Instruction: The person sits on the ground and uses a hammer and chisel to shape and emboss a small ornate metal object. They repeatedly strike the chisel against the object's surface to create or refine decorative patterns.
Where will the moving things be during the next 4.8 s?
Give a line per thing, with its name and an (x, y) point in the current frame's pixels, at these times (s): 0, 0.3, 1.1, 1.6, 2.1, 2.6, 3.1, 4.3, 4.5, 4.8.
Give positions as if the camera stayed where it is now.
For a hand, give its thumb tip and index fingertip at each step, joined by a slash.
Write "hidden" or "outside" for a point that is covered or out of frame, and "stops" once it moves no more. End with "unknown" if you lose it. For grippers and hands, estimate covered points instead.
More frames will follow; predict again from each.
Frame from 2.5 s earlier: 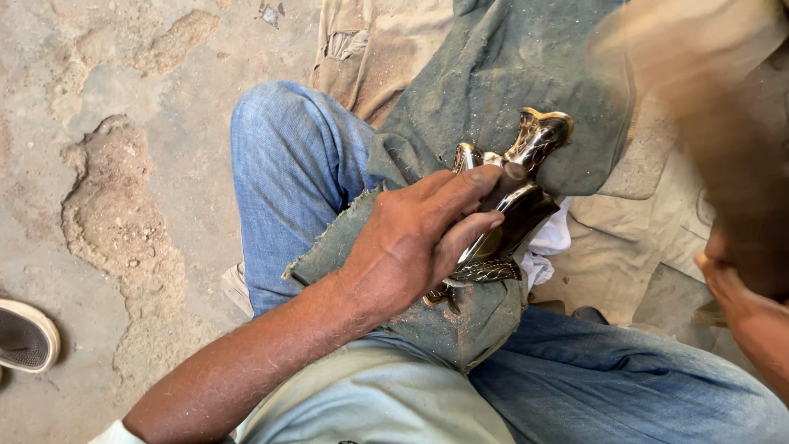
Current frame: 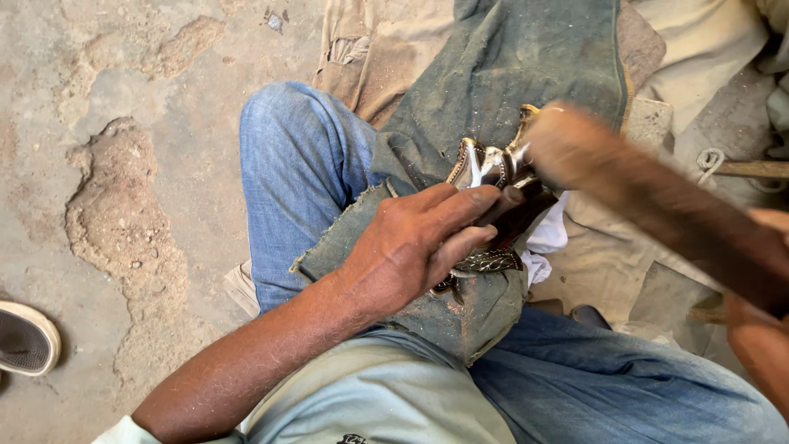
wooden mallet stick: hidden hidden (649, 319) (654, 348) (580, 326) (655, 332) (658, 349) (648, 322) (712, 402) (699, 316)
dark metal chisel: (498, 207) (511, 223) (633, 207) (613, 251) (616, 243) (620, 237) (611, 232) (628, 182) (620, 170) (620, 175)
left hand: (487, 238)/(497, 192) (494, 240)/(506, 208) (604, 232)/(660, 195) (592, 263)/(646, 252) (585, 258)/(651, 241) (586, 251)/(653, 234) (592, 246)/(629, 225) (607, 212)/(623, 179) (603, 201)/(609, 167) (595, 202)/(620, 169)

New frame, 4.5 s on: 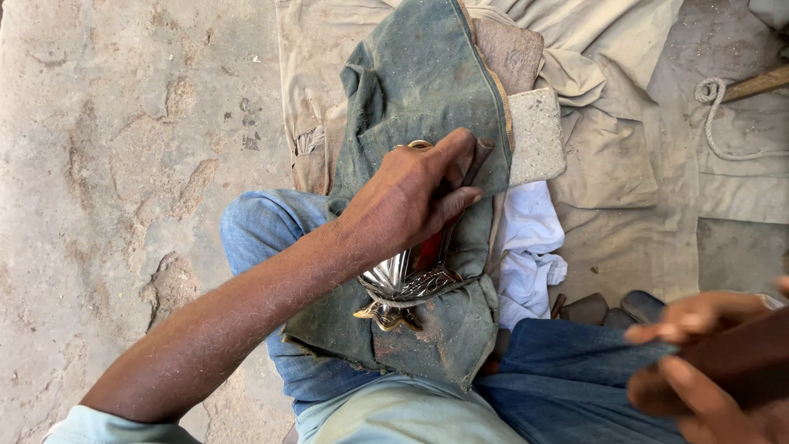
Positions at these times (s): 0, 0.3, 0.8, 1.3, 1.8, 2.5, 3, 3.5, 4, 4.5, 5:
wooden mallet stick: (746, 358) (726, 257) (720, 213) (620, 228) (585, 224) (603, 273) (498, 278) (694, 331) (683, 315) (695, 332) (684, 291)
dark metal chisel: (473, 166) (480, 169) (484, 181) (481, 182) (477, 180) (354, 178) (373, 164) (476, 250) (501, 260) stops
ornate shiny metal vase: (413, 250) (413, 250) (413, 250) (413, 250) (413, 250) (413, 250) (414, 232) (418, 224) stops
left hand: (476, 196)/(461, 169) (474, 199)/(477, 165) (467, 206)/(485, 170) (464, 204)/(483, 166) (463, 203)/(480, 167) (377, 193)/(368, 175) (391, 173)/(381, 157) (468, 273)/(487, 236) (482, 256)/(524, 241) (481, 267)/(527, 244) (478, 270)/(521, 244)
right hand: (659, 366)/(669, 308) (632, 322)/(655, 298) (613, 320)/(637, 278) (603, 292)/(630, 261) (600, 296)/(623, 272) (554, 324)/(557, 295) (471, 349)/(473, 279) (607, 359)/(648, 312) (613, 382)/(647, 346) (608, 381)/(635, 360) (593, 346)/(618, 335)

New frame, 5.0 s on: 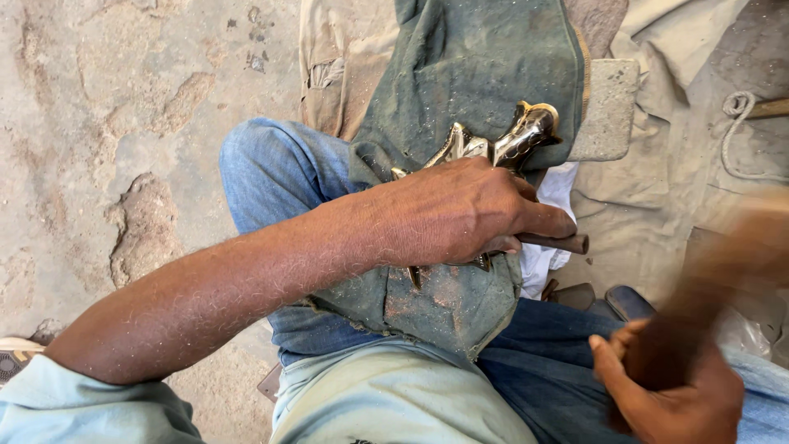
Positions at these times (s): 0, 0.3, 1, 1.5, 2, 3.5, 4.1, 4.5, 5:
wooden mallet stick: (703, 302) (655, 279) (713, 300) (656, 289) (726, 310) (769, 254) (772, 278) (675, 259) (784, 294)
dark metal chisel: (545, 241) (537, 232) (530, 229) (527, 220) (515, 218) (507, 216) (492, 221) (472, 219) (445, 191)
left hand: (519, 250)/(580, 230) (509, 251)/(569, 221) (504, 253)/(558, 212) (504, 254)/(554, 209) (497, 245)/(543, 202) (486, 245)/(526, 199) (474, 248)/(514, 197) (461, 247)/(494, 196) (445, 222)/(452, 162)
right hand: (595, 341)/(624, 334) (587, 326)/(625, 309) (604, 335)/(629, 323) (616, 346)/(640, 322) (619, 328)/(644, 313) (647, 311)/(667, 309) (651, 318)/(668, 307) (661, 320)/(685, 307) (713, 298)/(751, 258)

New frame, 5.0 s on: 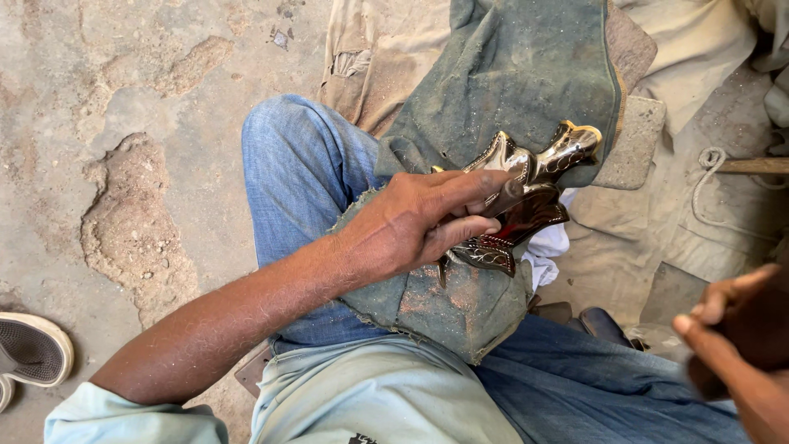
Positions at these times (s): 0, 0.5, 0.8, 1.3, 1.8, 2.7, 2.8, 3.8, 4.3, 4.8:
wooden mallet stick: (752, 333) (746, 224) (761, 230) (765, 219) (646, 198) (721, 300) (753, 316) (669, 292) (673, 282) (668, 346)
dark metal chisel: (498, 201) (502, 216) (497, 220) (508, 220) (481, 213) (627, 185) (630, 202) (634, 209) (619, 215) (610, 216)
left hand: (493, 231)/(510, 173) (489, 243)/(505, 193) (487, 240)/(509, 196) (500, 248)/(517, 211) (488, 236)/(500, 210) (595, 215)/(625, 175) (599, 219)/(651, 182) (604, 225)/(653, 191) (589, 228)/(634, 200) (585, 233)/(632, 201)
right hand: (691, 329)/(728, 299) (712, 295)/(719, 284) (716, 302)/(723, 284) (700, 287)/(711, 257) (708, 259)/(721, 229) (640, 351)/(671, 323) (652, 346)/(682, 326) (649, 339)/(679, 330) (639, 338)/(662, 327) (607, 337)/(630, 327)

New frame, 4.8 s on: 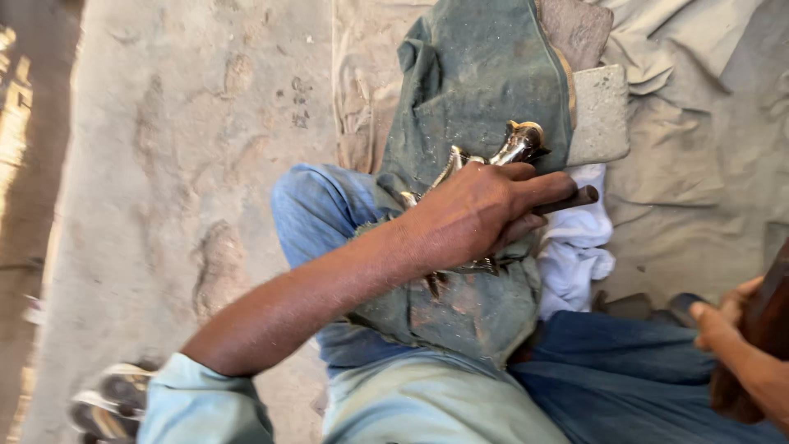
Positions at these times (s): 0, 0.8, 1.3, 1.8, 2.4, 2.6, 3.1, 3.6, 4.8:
wooden mallet stick: (762, 327) (788, 267) (752, 299) outside outside (784, 287) outside outside (729, 269)
dark metal chisel: (562, 201) (512, 197) (527, 263) (477, 194) (469, 201) (473, 191) (478, 163) (593, 169) (586, 180)
left hand: (544, 222)/(578, 180) (521, 237)/(519, 208) (522, 292)/(525, 267) (494, 223)/(480, 215) (488, 220)/(464, 218) (488, 221)/(475, 210) (498, 192)/(485, 190) (566, 187)/(614, 142) (547, 188)/(614, 157)
right hand: (677, 326)/(705, 310) (689, 304)/(712, 283) (746, 267)/(757, 253) (766, 271)/(773, 256) (743, 272)/(752, 253) (747, 289)/(753, 270) (744, 294)/(748, 271) (703, 339)/(746, 282) (641, 325)/(671, 296)

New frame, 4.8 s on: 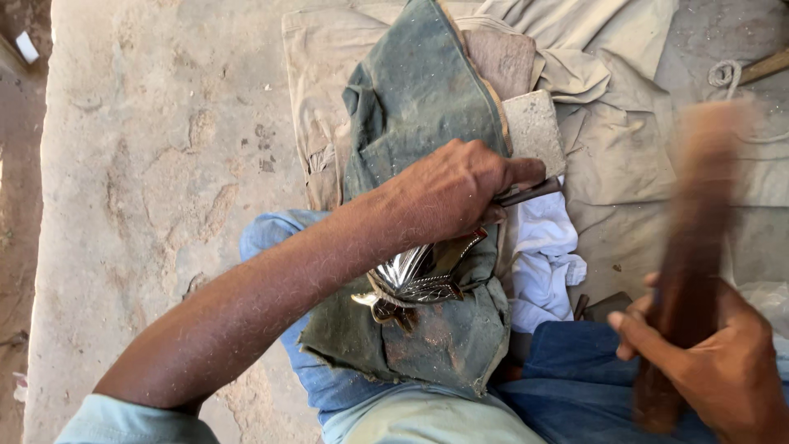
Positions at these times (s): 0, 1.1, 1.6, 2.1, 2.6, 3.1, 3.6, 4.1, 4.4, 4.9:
wooden mallet stick: (688, 259) (675, 244) (737, 215) (660, 225) (750, 202) (682, 271) (666, 283) (680, 268) (715, 263) (725, 277)
dark metal chisel: (525, 194) (518, 184) (519, 185) (512, 185) (501, 188) (522, 183) (523, 196) stops
left hand: (492, 205)/(546, 169) (506, 212)/(533, 162) (505, 211)/(529, 163) (499, 209)/(520, 164) (491, 212)/(504, 173) (506, 213)/(544, 163) (500, 223)/(539, 181) (504, 225)/(547, 184) (502, 226)/(543, 183) (499, 219)/(532, 187)
right hand: (615, 325)/(640, 292) (650, 322)/(675, 290) (650, 306)/(676, 286) (657, 308)/(680, 286) (659, 307)/(679, 283) (621, 330)/(637, 308) (600, 350)/(622, 310) (627, 335)/(641, 296) (630, 336)/(650, 303) (629, 332)/(645, 295)

